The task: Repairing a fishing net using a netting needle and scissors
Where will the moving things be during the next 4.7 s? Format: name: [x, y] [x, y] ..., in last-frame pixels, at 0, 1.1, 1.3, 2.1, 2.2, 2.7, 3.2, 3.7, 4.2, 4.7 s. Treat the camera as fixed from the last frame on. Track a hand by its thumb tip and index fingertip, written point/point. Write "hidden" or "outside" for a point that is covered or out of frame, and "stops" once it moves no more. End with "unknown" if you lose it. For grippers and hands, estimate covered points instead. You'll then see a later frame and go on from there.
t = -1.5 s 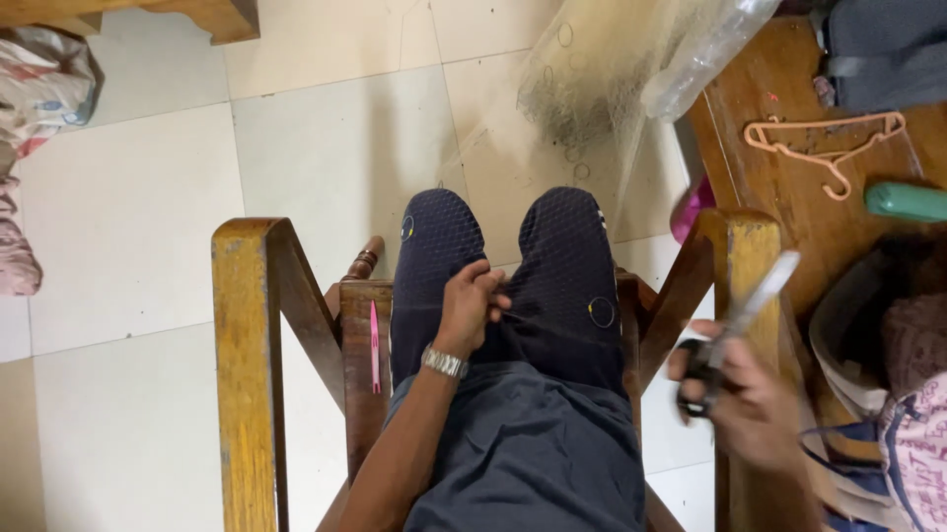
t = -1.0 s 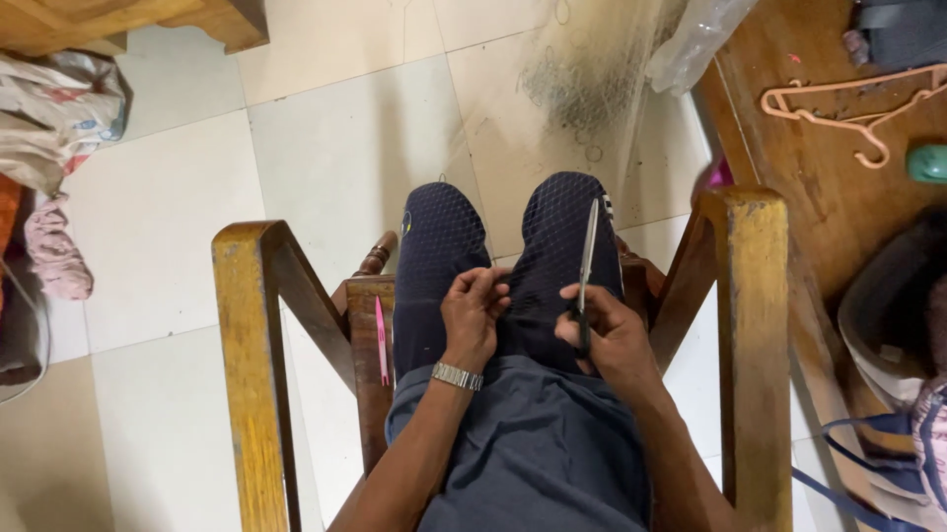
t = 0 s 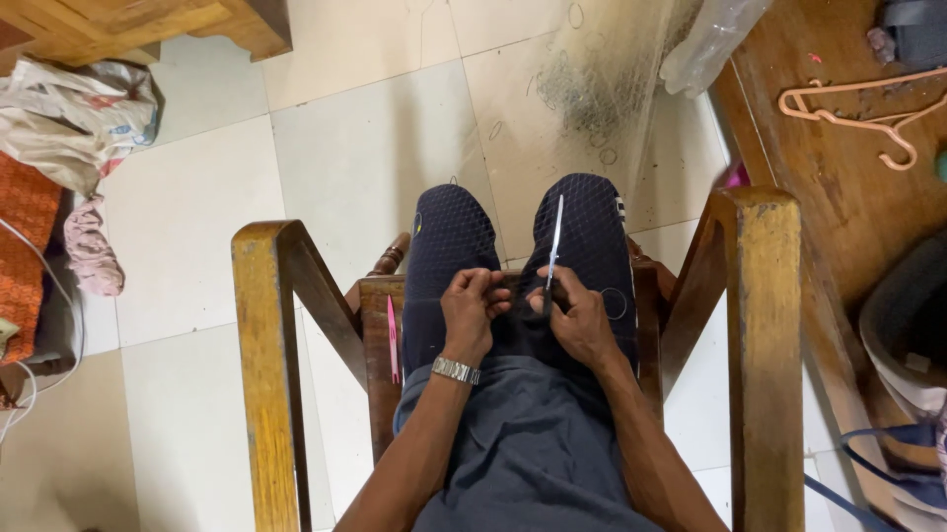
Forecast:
black-handled scissors: [552, 263] [546, 266] [531, 278] [505, 291] [503, 287] [499, 281] [506, 285] [503, 282] [524, 283] [592, 307]
fine mesh fishing net: [556, 192] [551, 200] [544, 200] [535, 198] [534, 197] [528, 197] [533, 199] [528, 199] [522, 198] [529, 203]
left hand: [488, 273]/[487, 273] [486, 266]/[487, 265] [483, 268]/[486, 268] [478, 272]/[486, 272] [476, 272]/[484, 274] [477, 275]/[484, 275] [481, 276]/[489, 277] [478, 275]/[486, 276] [480, 278]/[488, 279] [466, 317]/[470, 306]
right hand: [529, 301]/[537, 272] [527, 304]/[535, 276] [533, 317]/[527, 282] [522, 306]/[518, 313] [515, 308]/[512, 311] [508, 297]/[518, 300] [512, 299]/[524, 306] [506, 297]/[517, 298] [540, 296]/[536, 307] [598, 353]/[574, 330]

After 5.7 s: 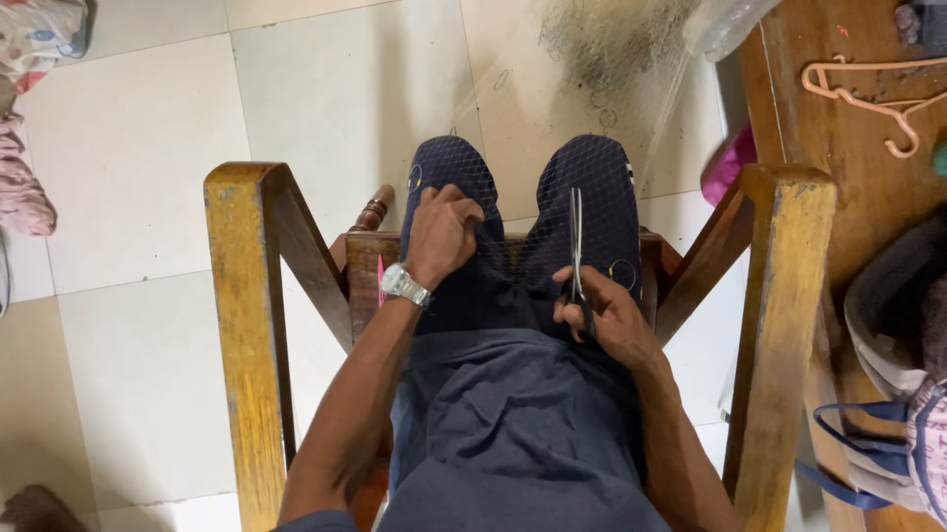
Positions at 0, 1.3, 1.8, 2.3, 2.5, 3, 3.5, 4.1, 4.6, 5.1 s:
black-handled scissors: [576, 269] [490, 238] [505, 250] [507, 312] [514, 320] [523, 340] [529, 347] [526, 346] [577, 329] [589, 316]
fine mesh fishing net: [553, 163] [517, 162] [528, 160] [535, 166] [546, 168] [551, 172] [559, 169] [561, 166] [535, 169] [527, 175]
left hand: [471, 218]/[479, 223] [469, 225]/[472, 213] [472, 227]/[476, 216] [438, 242]/[444, 240] [494, 312]/[498, 306] [487, 270]/[484, 275] [511, 294]/[506, 278] [496, 285]/[497, 284] [497, 289]/[497, 290] [517, 284]/[511, 275]
right hand: [564, 309]/[555, 276] [490, 283]/[503, 234] [515, 291]/[513, 251] [504, 361]/[509, 304] [507, 377]/[512, 310] [511, 402]/[523, 331] [523, 410]/[530, 338] [525, 411]/[526, 336] [558, 385]/[550, 330] [567, 367]/[563, 313]

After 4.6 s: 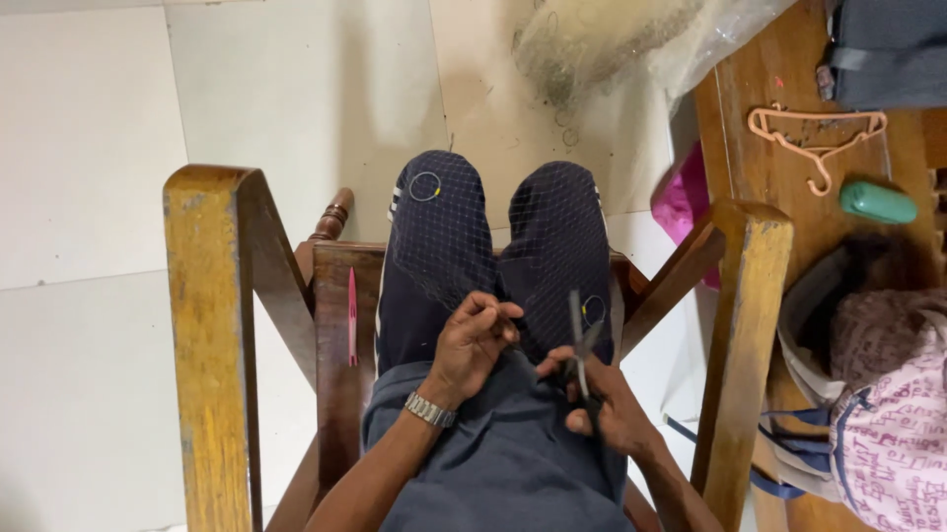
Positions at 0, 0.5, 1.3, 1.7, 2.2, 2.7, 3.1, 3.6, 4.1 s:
black-handled scissors: [580, 355] [589, 340] [587, 335] [579, 333] [584, 331] [583, 324] [543, 365] [529, 358] [526, 357]
fine mesh fishing net: [536, 192] [522, 196] [525, 198] [526, 198] [523, 199] [519, 198] stops
left hand: [494, 311]/[494, 312] [510, 304]/[501, 294] [515, 290]/[516, 291] [523, 287]/[527, 286] [509, 288]/[512, 290] [501, 284]/[507, 290] [488, 276]/[497, 293] [494, 283]/[503, 300] [498, 282]/[503, 296]
right hand: [567, 412]/[549, 354] [572, 392]/[559, 335] [563, 388]/[556, 339] [554, 387]/[548, 336] [559, 385]/[553, 334] [560, 379]/[553, 329] [539, 397]/[527, 382] [531, 387]/[517, 385] [523, 389]/[516, 387]

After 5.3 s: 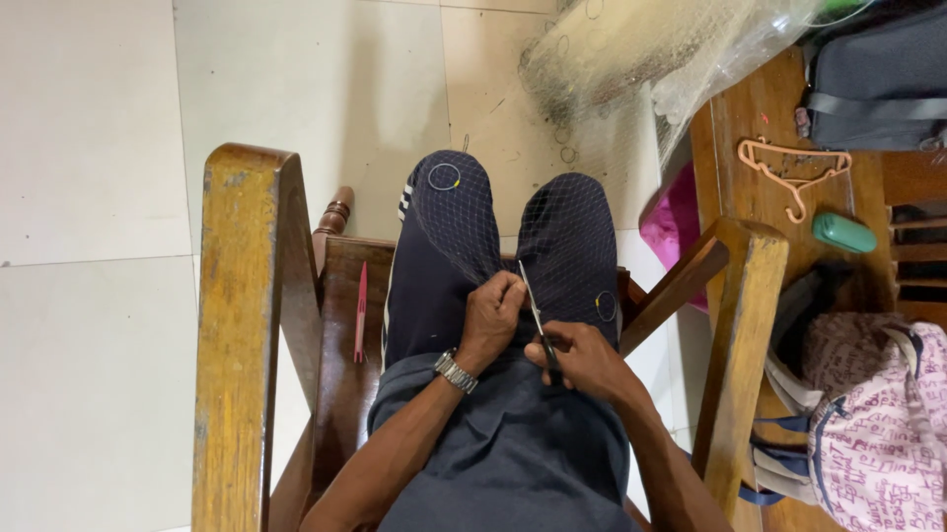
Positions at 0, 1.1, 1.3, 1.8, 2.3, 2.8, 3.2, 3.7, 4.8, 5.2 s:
black-handled scissors: [539, 325] [597, 344] [585, 347] [573, 346] [570, 330] [571, 327] [569, 326] [573, 327] [580, 357] [575, 360]
fine mesh fishing net: [545, 199] [549, 200] [549, 201] [547, 202] [552, 199] [554, 200] [555, 199] [555, 200] [566, 202] [567, 197]
left hand: [520, 283]/[526, 292] [541, 304]/[541, 296] [535, 303]/[537, 297] [536, 303]/[537, 303] [535, 308]/[539, 307] [531, 312]/[529, 304] [529, 308]/[519, 301] [530, 310]/[516, 302] [505, 297]/[507, 291] [510, 298]/[510, 298]
right hand: [526, 351]/[531, 354] [586, 400]/[576, 355] [587, 399]/[565, 365] [584, 396]/[568, 370] [573, 378]/[573, 346] [574, 373]/[572, 343] [573, 370]/[566, 335] [576, 368]/[569, 343] [593, 388]/[554, 381] [589, 388]/[550, 391]

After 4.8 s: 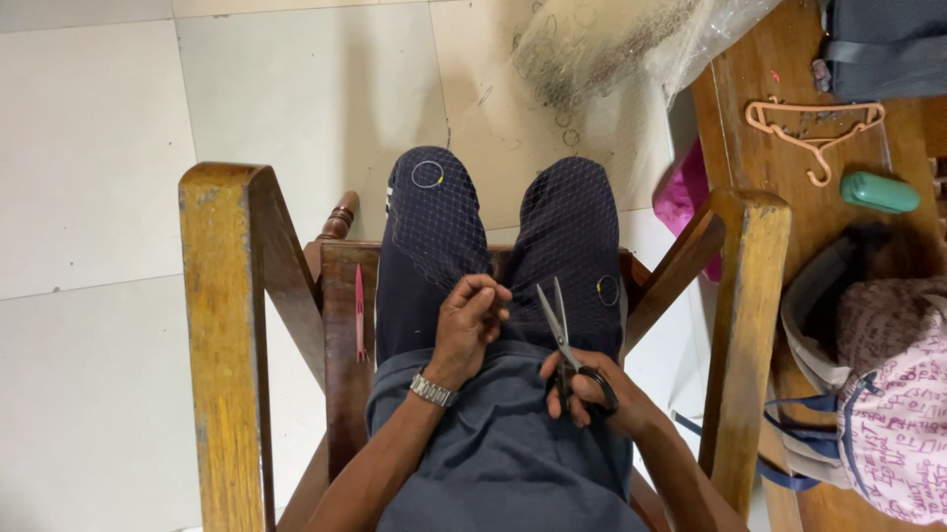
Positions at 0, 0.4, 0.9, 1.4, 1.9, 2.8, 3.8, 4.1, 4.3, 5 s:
black-handled scissors: [564, 347] [555, 351] [545, 342] [539, 329] [536, 329] [581, 297] [536, 288] [558, 283] [558, 277] [581, 277]
left hand: [491, 291]/[492, 284] [493, 291]/[493, 291] [497, 295]/[497, 289] [499, 295]/[499, 290] [498, 295]/[499, 290] [508, 308]/[493, 297] [513, 301]/[498, 293] [515, 306]/[501, 296] [518, 310]/[505, 298] [526, 295]/[510, 289]
right hand: [574, 378]/[541, 373] [566, 379]/[536, 383] [550, 364]/[526, 368] [537, 346]/[520, 351] [533, 349]/[522, 352] [553, 333]/[568, 296] [518, 306]/[524, 281] [529, 306]/[536, 281] [529, 301]/[535, 273] [548, 304]/[559, 273]

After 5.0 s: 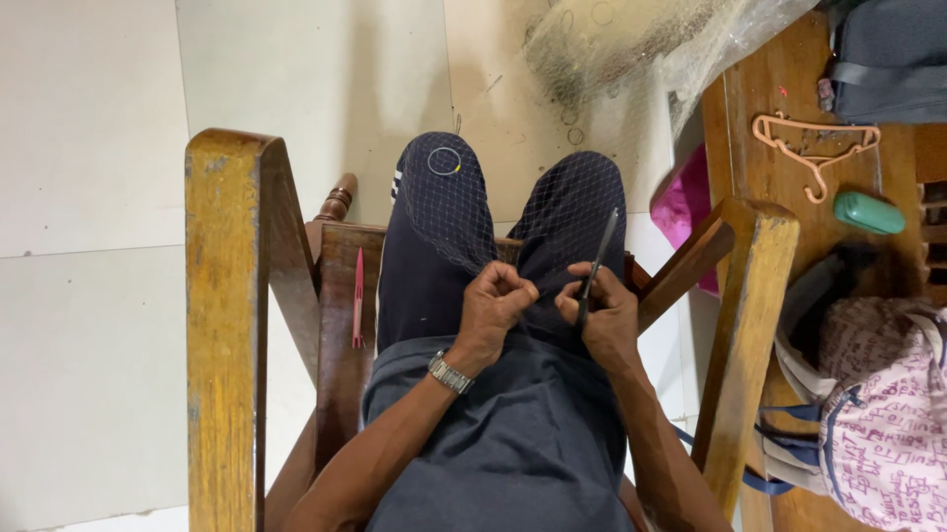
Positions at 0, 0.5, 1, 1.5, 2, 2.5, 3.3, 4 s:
black-handled scissors: [592, 275] [579, 333] [564, 329] [569, 328] [589, 340] [581, 326] [583, 318] [557, 282]
right hand: [556, 300]/[569, 270] [565, 382]/[586, 348] [552, 374]/[569, 337] [581, 370]/[576, 332] [575, 389]/[594, 361] [567, 375]/[587, 342] [555, 362]/[589, 323] [544, 302]/[553, 272]

